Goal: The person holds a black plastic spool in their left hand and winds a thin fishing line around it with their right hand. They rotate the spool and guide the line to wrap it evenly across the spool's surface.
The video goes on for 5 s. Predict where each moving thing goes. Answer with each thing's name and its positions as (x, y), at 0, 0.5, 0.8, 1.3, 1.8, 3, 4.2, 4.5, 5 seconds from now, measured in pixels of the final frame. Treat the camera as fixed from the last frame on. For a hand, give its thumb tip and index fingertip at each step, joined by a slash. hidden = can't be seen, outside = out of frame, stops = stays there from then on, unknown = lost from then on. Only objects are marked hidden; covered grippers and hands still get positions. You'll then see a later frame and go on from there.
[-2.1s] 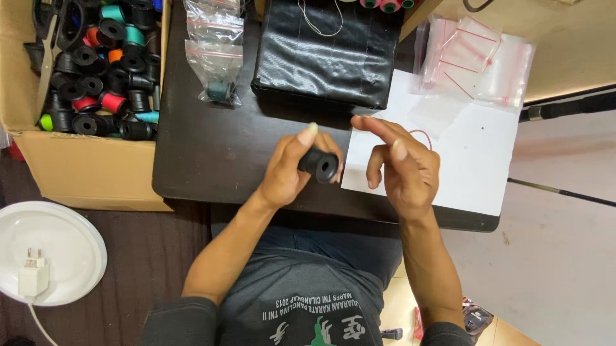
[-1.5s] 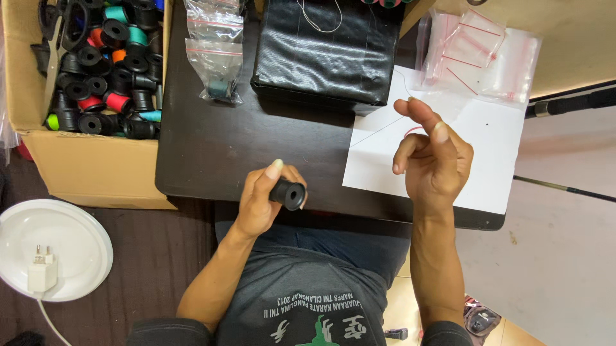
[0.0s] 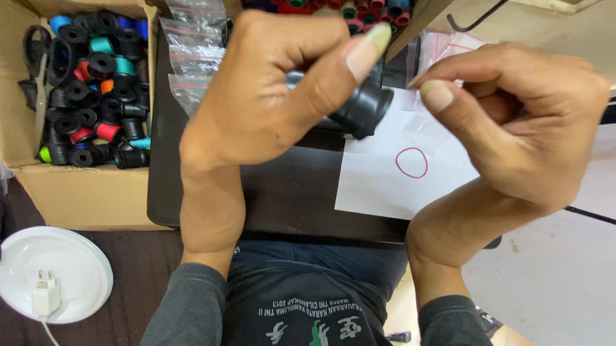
black plastic spool: (356, 106) (364, 46) (378, 73) (399, 81) (403, 90) (403, 100) (400, 116) stops
thin dark teal fishing line: (404, 88) (411, 106) (395, 109) (414, 118) (415, 144) hidden hidden hidden hidden
left hand: (375, 44)/(309, 95) (384, 30)/(370, 29) (404, 42)/(401, 56) (420, 67)/(439, 49) (405, 124)/(437, 44) (392, 125)/(428, 57) (396, 132)/(428, 86) (393, 133)/(429, 83) (390, 132)/(417, 88)
right hand: (427, 79)/(427, 84) (449, 120)/(444, 113) (427, 113)/(420, 111) (428, 111)/(427, 115) (434, 112)/(436, 108) (431, 115)/(437, 114) (428, 107)/(436, 110) (429, 100)/(437, 96) (426, 99)/(436, 97)

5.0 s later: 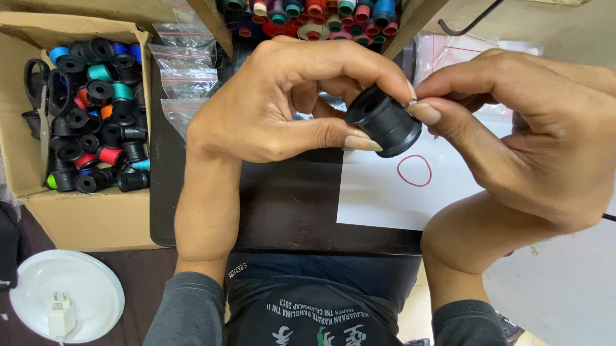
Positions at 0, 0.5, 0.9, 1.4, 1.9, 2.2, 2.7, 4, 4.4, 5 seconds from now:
black plastic spool: (384, 122) (385, 130) (387, 138) (369, 135) (372, 115) (373, 110) (373, 121) (397, 79) stops
left hand: (374, 140)/(400, 90) (374, 146)/(406, 101) (369, 149)/(405, 108) (342, 152)/(383, 90) (334, 133)/(378, 70) (334, 131)/(383, 62) (355, 140)/(382, 76) (387, 103)/(405, 46) (379, 104)/(406, 50) (392, 108)/(406, 31)
right hand: (415, 98)/(426, 96) (414, 105)/(423, 94) (416, 118)/(426, 98) (390, 130)/(393, 99) (353, 117)/(377, 123) (350, 120)/(374, 121) (351, 98)/(383, 114) (403, 112)/(423, 51) (409, 115)/(417, 50) (431, 91)/(408, 98)

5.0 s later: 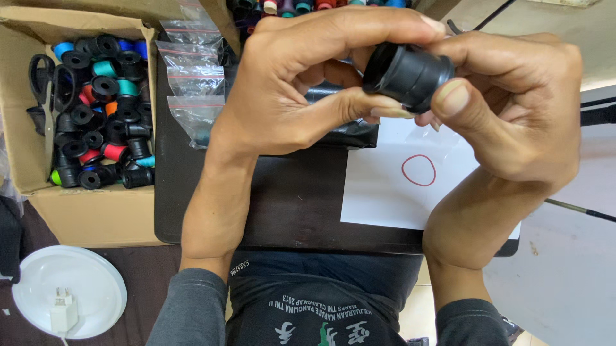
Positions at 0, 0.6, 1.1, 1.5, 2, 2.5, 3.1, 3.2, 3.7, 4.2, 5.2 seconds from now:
black plastic spool: (408, 77) (415, 81) (413, 84) (380, 47) (363, 23) (379, 93) (385, 134) (385, 125) (367, 34) (354, 72) (355, 128)
thin dark teal fishing line: hidden hidden hidden hidden (412, 105) (434, 104) (408, 75) (404, 82) (382, 113) (361, 145) hidden
left hand: (404, 107)/(420, 30) (384, 127)/(406, 30) (383, 121)/(391, 49) (360, 103)/(339, 1) (354, 61)/outside (361, 111)/(380, 56) (352, 143)/(382, 95) (347, 143)/(376, 81) (341, 79)/outside (339, 96)/(349, 44) (338, 141)/(336, 111)
right hand: (444, 91)/(418, 97) (457, 64)/(433, 112) (460, 16)/outside (375, 98)/(355, 63) (434, 131)/(422, 129) (494, 83)/(484, 95) (439, 49)/(439, 68) (423, 51)/(426, 68) (376, 104)/(380, 108) (385, 143)/(385, 147) (379, 92)/(383, 98)

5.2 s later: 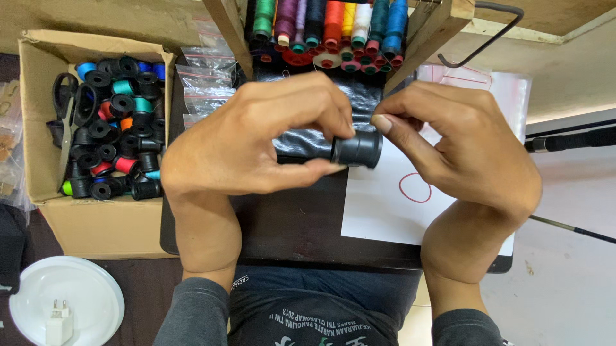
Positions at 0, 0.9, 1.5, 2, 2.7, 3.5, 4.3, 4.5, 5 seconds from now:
black plastic spool: (357, 149) (361, 128) (352, 154) (349, 157) (350, 157) (342, 110) (346, 133) (350, 145) (350, 154)
thin dark teal fishing line: hidden (350, 163) (364, 177) (373, 149) (366, 125) (349, 136) (365, 147) (366, 138) (366, 133)
left hand: (342, 160)/(341, 135) (348, 145)/(344, 115) (328, 161)/(335, 142) (321, 161)/(340, 148) (329, 161)/(340, 150) (328, 129)/(322, 98) (334, 148)/(329, 124) (335, 156)/(338, 132) (332, 164)/(339, 147)
right hand: (378, 118)/(381, 123) (364, 176)/(368, 169) (383, 184)/(386, 191) (390, 138)/(400, 154) (375, 108)/(379, 112) (346, 161)/(343, 153) (378, 145)/(380, 151) (384, 128)/(382, 137) (380, 109)/(379, 121)

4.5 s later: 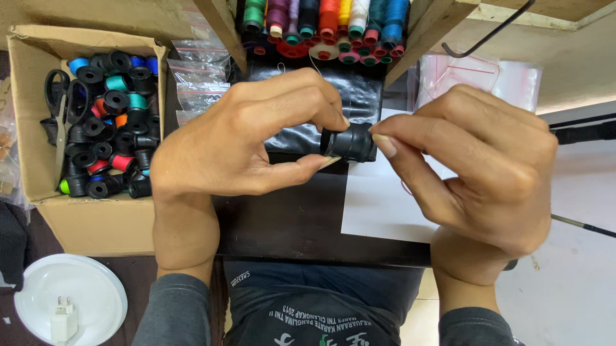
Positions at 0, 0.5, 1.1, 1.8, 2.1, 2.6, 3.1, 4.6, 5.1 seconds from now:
black plastic spool: (348, 142) (348, 152) (348, 140) (339, 100) (340, 107) (343, 131) (346, 146) (335, 95) (336, 122)
thin dark teal fishing line: (366, 135) (365, 129) (364, 128) (356, 112) (354, 126) (362, 134) (364, 133) (358, 95) (355, 123)
left hand: (332, 154)/(335, 129) (329, 163)/(336, 145) (323, 163)/(329, 127) (325, 123)/(321, 85) (329, 130)/(321, 98) (330, 148)/(331, 118) (328, 161)/(335, 136) (321, 119)/(315, 74) (322, 142)/(322, 110)
right hand: (385, 124)/(383, 133) (380, 103)/(379, 116) (372, 103)/(365, 113) (351, 158)/(342, 142) (353, 162)/(353, 157) (380, 129)/(382, 141) (381, 93)/(380, 106) (352, 160)/(342, 144) (375, 137)/(375, 150)

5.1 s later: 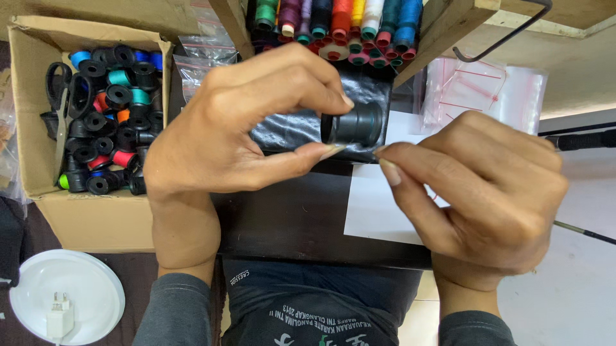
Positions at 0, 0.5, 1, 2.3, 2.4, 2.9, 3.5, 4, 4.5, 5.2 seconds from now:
black plastic spool: (352, 125) (357, 150) (359, 150) (354, 142) (354, 144) (359, 153) (360, 146) (349, 98) (351, 121) (357, 154)
thin dark teal fishing line: (370, 126) (373, 145) (374, 150) (370, 142) (371, 143) (374, 153) (376, 148) (367, 96) (369, 121) (373, 152)
left hand: (338, 145)/(338, 113) (335, 157)/(345, 142) (330, 164)/(342, 145) (328, 140)/(346, 137) (329, 141)/(347, 140) (333, 150)/(344, 153) (328, 166)/(342, 138) (334, 121)/(330, 79) (334, 136)/(339, 112) (337, 162)/(347, 150)
right hand: (390, 141)/(388, 154) (395, 111)/(386, 114) (382, 104)/(377, 117) (387, 129)/(386, 136) (388, 128)/(388, 129) (388, 111)/(386, 118) (387, 101)/(371, 118) (358, 143)/(352, 134) (376, 158)/(377, 161) (393, 114)/(389, 124)

